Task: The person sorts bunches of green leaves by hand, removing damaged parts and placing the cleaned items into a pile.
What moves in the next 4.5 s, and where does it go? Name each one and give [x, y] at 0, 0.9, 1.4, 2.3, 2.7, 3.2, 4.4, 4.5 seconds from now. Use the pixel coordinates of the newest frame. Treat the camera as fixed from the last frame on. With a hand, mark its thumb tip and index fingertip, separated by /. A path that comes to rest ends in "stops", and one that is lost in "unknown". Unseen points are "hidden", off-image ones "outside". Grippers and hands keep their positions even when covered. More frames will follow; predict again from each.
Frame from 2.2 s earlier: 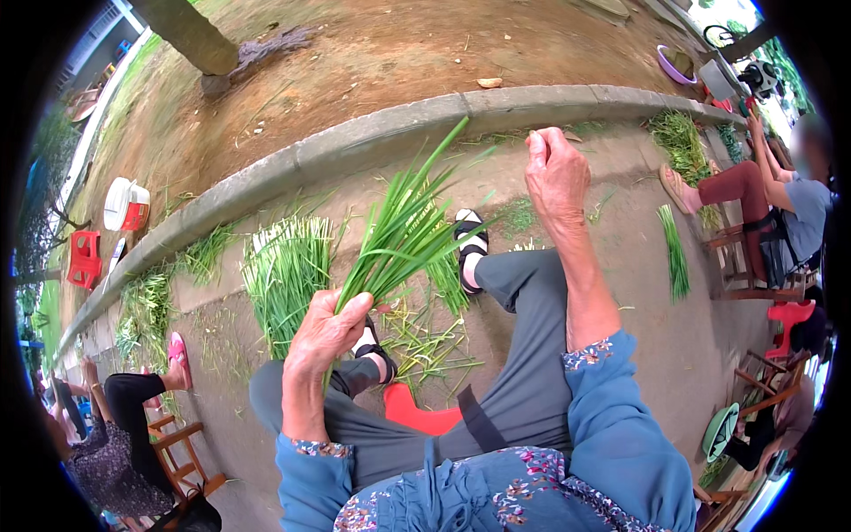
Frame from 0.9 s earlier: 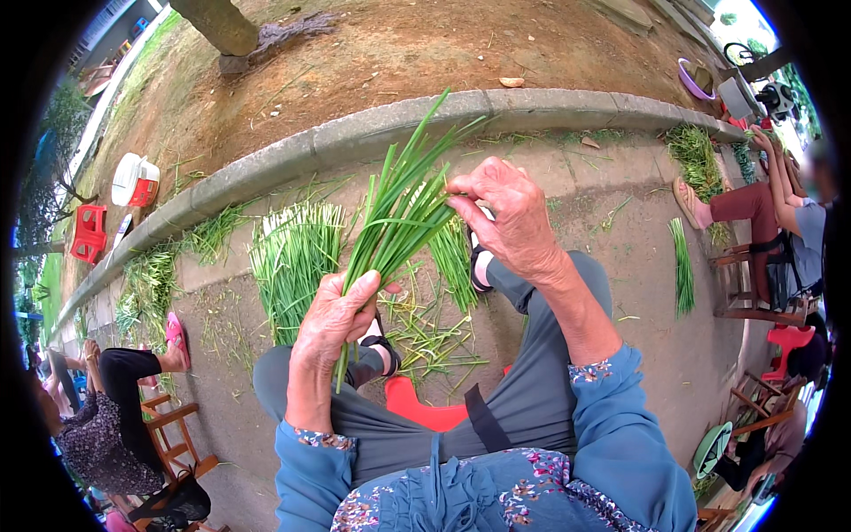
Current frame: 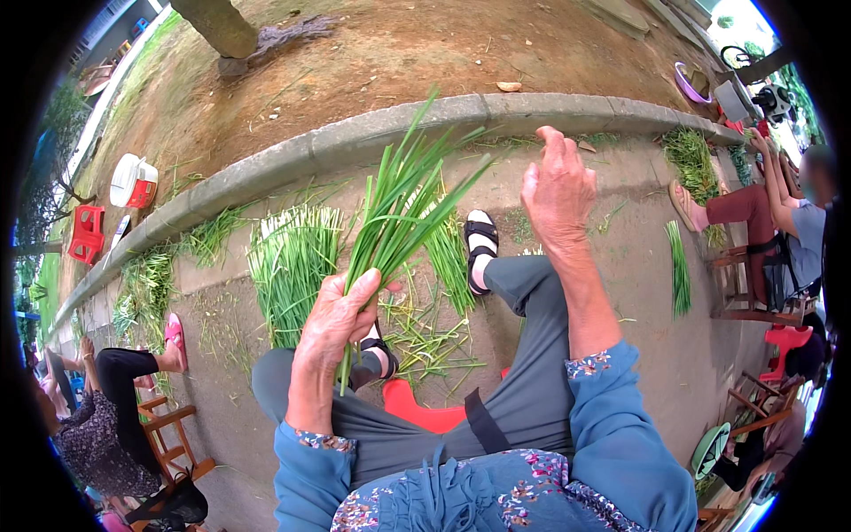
bunch of green chive leaves: [384, 239] [384, 241] [384, 242] [411, 254] [411, 257] [417, 260] stops
right hand: [533, 159]/[542, 153] [431, 227]/[434, 219] [446, 213]/[448, 207] [453, 197]/[455, 186] [455, 208]/[458, 199] [483, 183]/[489, 178] [461, 197]/[464, 187] [469, 189]/[473, 178]

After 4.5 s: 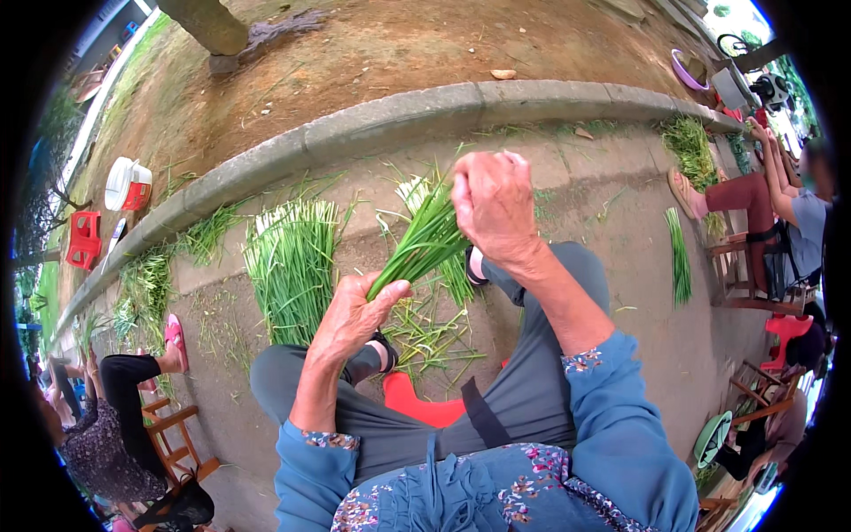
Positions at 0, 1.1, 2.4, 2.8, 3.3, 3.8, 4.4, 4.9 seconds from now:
bunch of green chive leaves: [411, 254] [411, 255] [352, 215] [366, 213] [339, 225] [342, 225] [376, 225] [398, 238]
left hand: [406, 284]/[406, 299] [410, 276]/[406, 292] [360, 203]/[376, 213] [374, 206]/[391, 206] [337, 207]/[353, 198] [338, 208]/[366, 216] [382, 237]/[403, 257] [404, 260]/[412, 281]
right hand: [464, 179]/[467, 168] [455, 191]/[458, 183] [386, 285]/[390, 274] [426, 251]/[426, 231] [425, 284]/[410, 257] [389, 316]/[399, 276] [501, 150]/[503, 163] [517, 143]/[519, 140]

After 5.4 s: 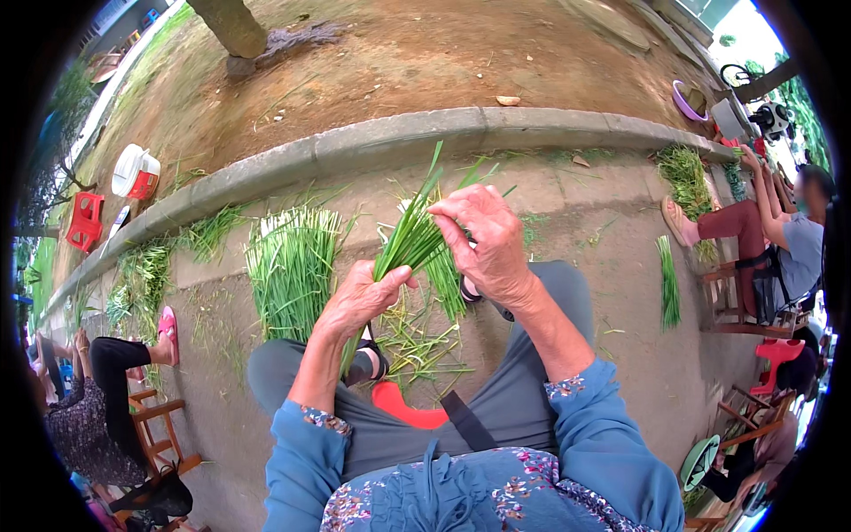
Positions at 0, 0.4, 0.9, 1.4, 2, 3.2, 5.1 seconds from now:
right hand: [443, 217]/[440, 208] [427, 241]/[423, 231] [415, 274]/[406, 259] [402, 282]/[399, 269] [418, 240]/[423, 233] [447, 227]/[449, 220] [477, 186]/[486, 184]

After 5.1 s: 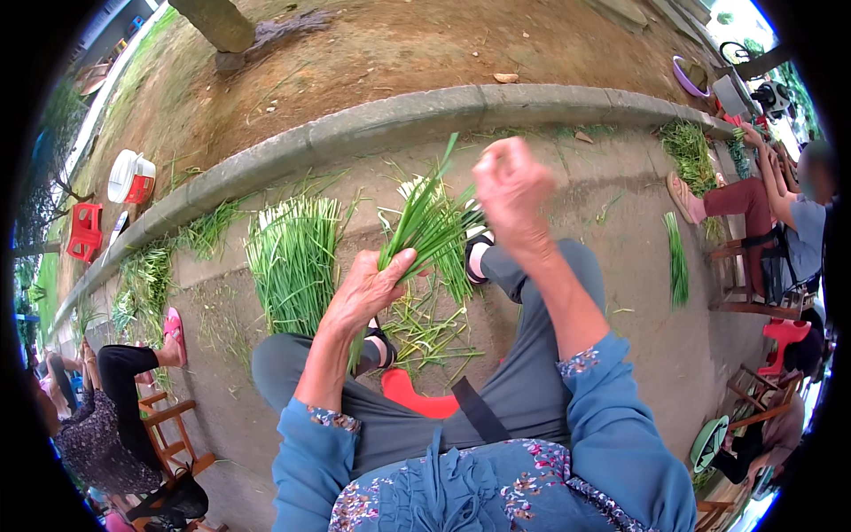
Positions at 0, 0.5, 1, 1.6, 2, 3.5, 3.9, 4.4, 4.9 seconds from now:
bunch of green chive leaves: [404, 243] [398, 245] [400, 243] [396, 244] [398, 247] [387, 243] [388, 243] [391, 246] [384, 243]
left hand: [416, 247]/[423, 273] [410, 250]/[416, 271] [410, 252]/[420, 276] [407, 250]/[419, 273] [416, 253]/[424, 271] [403, 249]/[411, 267] [401, 248]/[416, 270] [405, 249]/[418, 269] [390, 250]/[402, 270]
right hand: [480, 164]/[489, 162] [520, 148]/[529, 144] [440, 206]/[441, 202] [449, 209]/[451, 206] [467, 181]/[478, 187] [431, 222]/[432, 219] [444, 220]/[442, 215] [499, 156]/[506, 166] [540, 137]/[538, 136]

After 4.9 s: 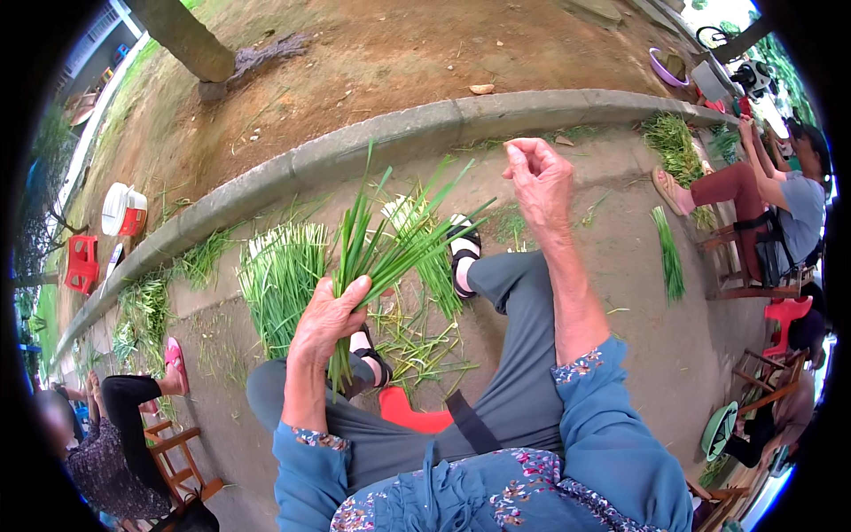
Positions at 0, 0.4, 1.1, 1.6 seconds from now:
bunch of green chive leaves: [363, 267] [362, 270] [349, 264] [346, 264]
right hand: [509, 149]/[507, 148] [481, 165]/[472, 149] [489, 160]/[495, 164] [449, 190]/[448, 179]

